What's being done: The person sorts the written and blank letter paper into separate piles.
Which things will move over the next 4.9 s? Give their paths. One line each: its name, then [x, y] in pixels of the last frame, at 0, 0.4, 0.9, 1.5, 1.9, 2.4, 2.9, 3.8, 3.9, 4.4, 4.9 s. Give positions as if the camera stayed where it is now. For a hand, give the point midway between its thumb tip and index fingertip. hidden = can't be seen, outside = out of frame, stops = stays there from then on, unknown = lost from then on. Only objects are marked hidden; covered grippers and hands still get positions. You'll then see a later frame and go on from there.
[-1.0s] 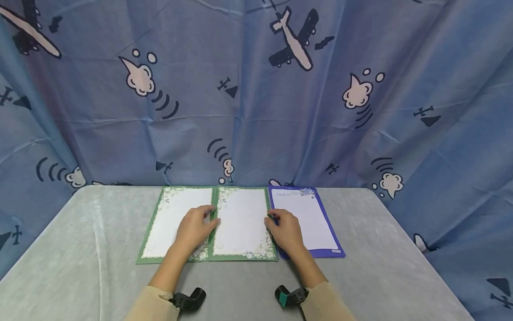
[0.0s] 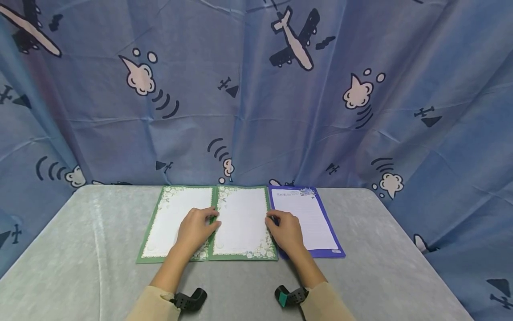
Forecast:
green-bordered letter paper: [243, 222] [243, 221] [243, 220] [244, 219] [246, 218] [244, 217] [245, 214] [244, 209] [243, 208] [241, 203] [230, 197]
left hand: [229, 218] [229, 219] [229, 219] [229, 219] [230, 218] [229, 218] [230, 214] [232, 205] [231, 204] [229, 197] [217, 191]
right hand: [275, 216] [276, 215] [276, 216] [278, 213] [280, 212] [278, 212] [280, 211] [280, 205] [281, 204] [276, 201] [264, 196]

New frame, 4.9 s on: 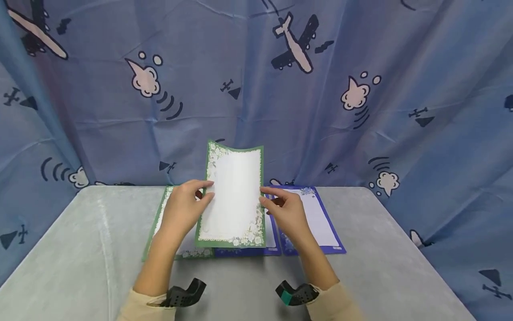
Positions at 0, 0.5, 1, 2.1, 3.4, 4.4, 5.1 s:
green-bordered letter paper: [234, 195] [212, 191] [196, 191] [188, 209] [187, 219] stops
left hand: [222, 189] [200, 183] [183, 181] [179, 196] [178, 214] [172, 215] [170, 215]
right hand: [267, 194] [248, 184] [231, 186] [219, 206] [220, 219] stops

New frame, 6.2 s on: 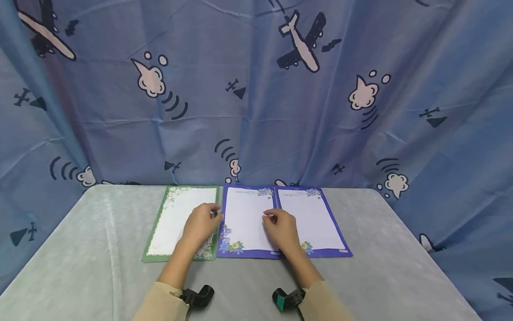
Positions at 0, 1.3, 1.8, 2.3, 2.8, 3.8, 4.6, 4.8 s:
purple-bordered floral letter paper: [248, 221] [250, 220] [251, 219] [250, 216] [251, 214] [254, 207] [267, 198] [273, 195]
left hand: [231, 212] [236, 219] [236, 219] [237, 218] [235, 216] [236, 202] [250, 197] [255, 194]
right hand: [272, 215] [282, 215] [281, 215] [284, 213] [283, 211] [288, 201] [303, 194] [307, 193]

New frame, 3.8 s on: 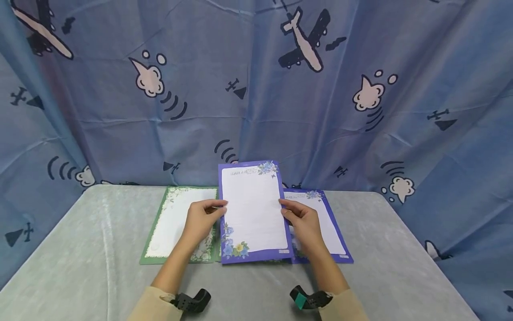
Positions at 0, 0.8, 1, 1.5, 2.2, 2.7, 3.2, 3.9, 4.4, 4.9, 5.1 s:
purple-bordered floral letter paper: [253, 211] [266, 202] [272, 199] [300, 188] [311, 191] [311, 199] [312, 214] [311, 225] stops
left hand: [235, 205] [249, 200] [254, 198] [283, 188] [294, 194] [295, 201] [296, 211] [298, 223] stops
right hand: [289, 204] [304, 197] [308, 197] [330, 191] [345, 189] [344, 195] [344, 204] [344, 217] [341, 220] stops

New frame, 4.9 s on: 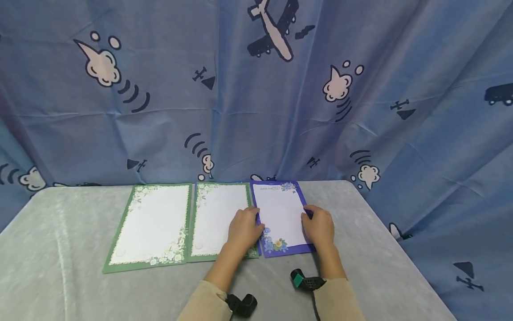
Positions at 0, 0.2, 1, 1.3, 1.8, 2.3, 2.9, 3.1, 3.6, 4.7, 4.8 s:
green-bordered letter paper: [222, 220] [222, 220] [222, 220] [222, 220] [222, 220] [222, 220] [222, 220] [223, 220] [223, 220] [220, 208] [217, 207]
left hand: [270, 217] [271, 217] [269, 205] [249, 207] [216, 206] [210, 212] [212, 212] [212, 213] [212, 215] [211, 199] [209, 196]
right hand: [314, 209] [314, 209] [302, 200] [286, 200] [267, 205] [259, 214] [256, 216] [257, 215] [256, 215] [259, 204] [258, 202]

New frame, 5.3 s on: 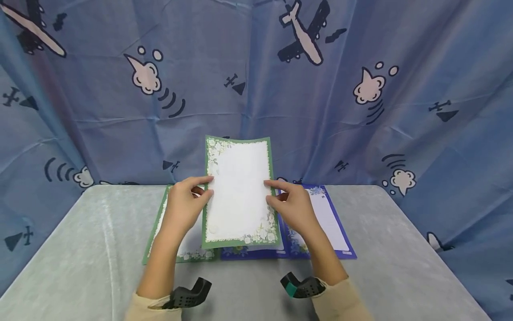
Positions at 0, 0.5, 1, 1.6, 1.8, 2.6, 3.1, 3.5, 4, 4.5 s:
green-bordered letter paper: [240, 192] [218, 177] [203, 181] [195, 200] [193, 205] [189, 220] stops
left hand: [222, 185] [197, 175] [181, 177] [180, 190] [179, 194] [178, 210] [175, 211] [175, 214] [175, 213] [175, 208]
right hand: [274, 189] [253, 165] [241, 176] [228, 193] [225, 198] [220, 212] stops

